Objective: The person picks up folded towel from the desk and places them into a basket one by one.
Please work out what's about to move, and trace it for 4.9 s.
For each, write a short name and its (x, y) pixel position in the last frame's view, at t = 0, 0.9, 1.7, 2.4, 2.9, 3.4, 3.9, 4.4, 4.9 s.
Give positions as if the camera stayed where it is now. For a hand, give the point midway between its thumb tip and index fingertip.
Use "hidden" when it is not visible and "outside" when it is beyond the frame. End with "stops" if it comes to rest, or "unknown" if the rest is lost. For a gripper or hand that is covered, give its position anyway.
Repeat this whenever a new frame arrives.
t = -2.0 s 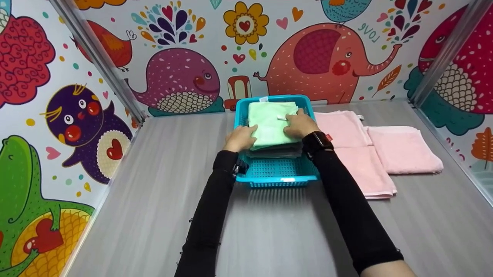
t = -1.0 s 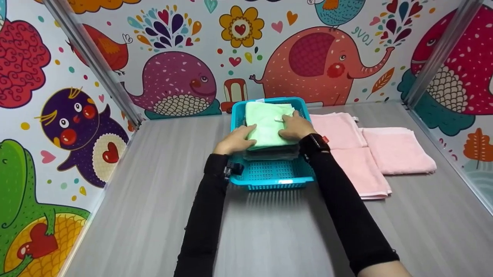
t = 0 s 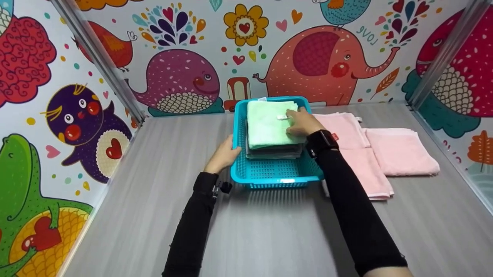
pink folded towel with label: (364, 172) (352, 172) (357, 192) (349, 194) (365, 177) (359, 150) (337, 137) (293, 143) (283, 143)
left hand: (237, 142) (236, 143) (235, 142) (237, 142) (237, 143) (237, 143) (237, 143) (257, 129) (254, 131)
right hand: (287, 123) (347, 160) (361, 178) (357, 188) (368, 167) (367, 145) (337, 128) (298, 136) (297, 130)

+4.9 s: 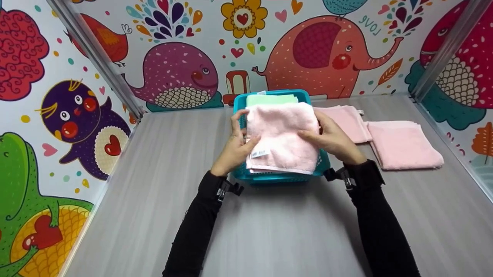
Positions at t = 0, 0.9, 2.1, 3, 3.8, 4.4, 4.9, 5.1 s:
pink folded towel with label: (283, 138) (278, 153) (278, 158) (278, 159) (280, 159) stops
left hand: (254, 126) (263, 161) (258, 169) (260, 163) (238, 145) stops
right hand: (297, 125) (294, 159) (294, 163) (294, 162) (300, 161) (324, 118) (322, 130) (321, 136)

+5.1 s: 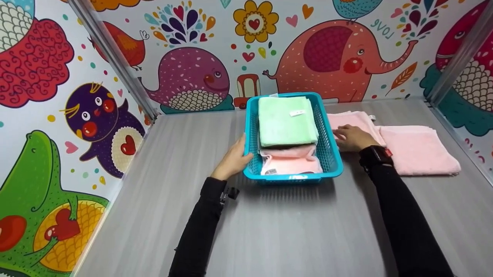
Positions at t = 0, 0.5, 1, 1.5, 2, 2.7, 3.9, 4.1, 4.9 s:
pink folded towel: (353, 128) (360, 155) (358, 188) (365, 191) (363, 191) (369, 171) (304, 146) (301, 143) (290, 156)
left hand: (247, 145) (248, 145) (248, 145) (248, 145) (248, 145) (248, 145) (283, 149) (280, 146) (269, 170)
right hand: (331, 139) (339, 167) (343, 190) (373, 179) (374, 184) (366, 154) (321, 128) (323, 127) (305, 165)

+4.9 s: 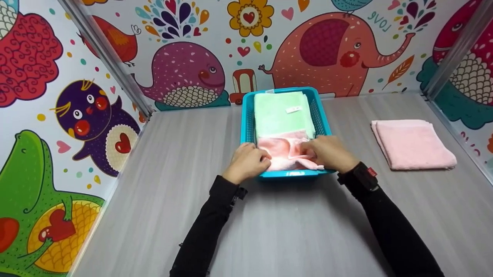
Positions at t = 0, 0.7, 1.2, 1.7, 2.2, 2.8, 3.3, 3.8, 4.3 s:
left hand: (266, 166) (270, 167) (266, 170) (275, 158) (274, 161) (272, 164) (272, 159) (246, 133) (244, 133)
right hand: (302, 161) (298, 169) (291, 163) (292, 159) (290, 159) (293, 162) (294, 158) (342, 125) (431, 133)

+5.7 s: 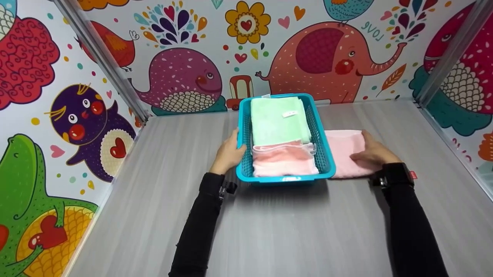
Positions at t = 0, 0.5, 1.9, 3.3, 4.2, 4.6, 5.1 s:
pink folded towel: (347, 154) (348, 154) (351, 120) (288, 143) (284, 155) stops
left hand: (240, 138) (241, 138) (257, 135) (272, 150) (267, 169) (277, 161) (280, 164)
right hand: (357, 146) (353, 145) (357, 104) (298, 149) (294, 168) (295, 158) (295, 165)

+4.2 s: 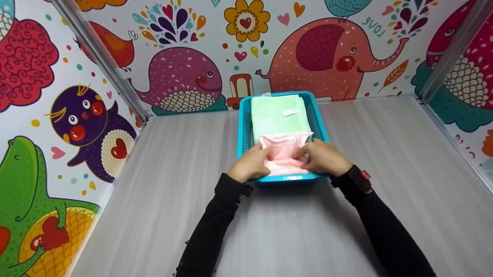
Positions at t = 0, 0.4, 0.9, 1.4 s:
left hand: (268, 168) (279, 160) (281, 163) (278, 164)
right hand: (296, 167) (297, 156) (296, 164) (295, 166)

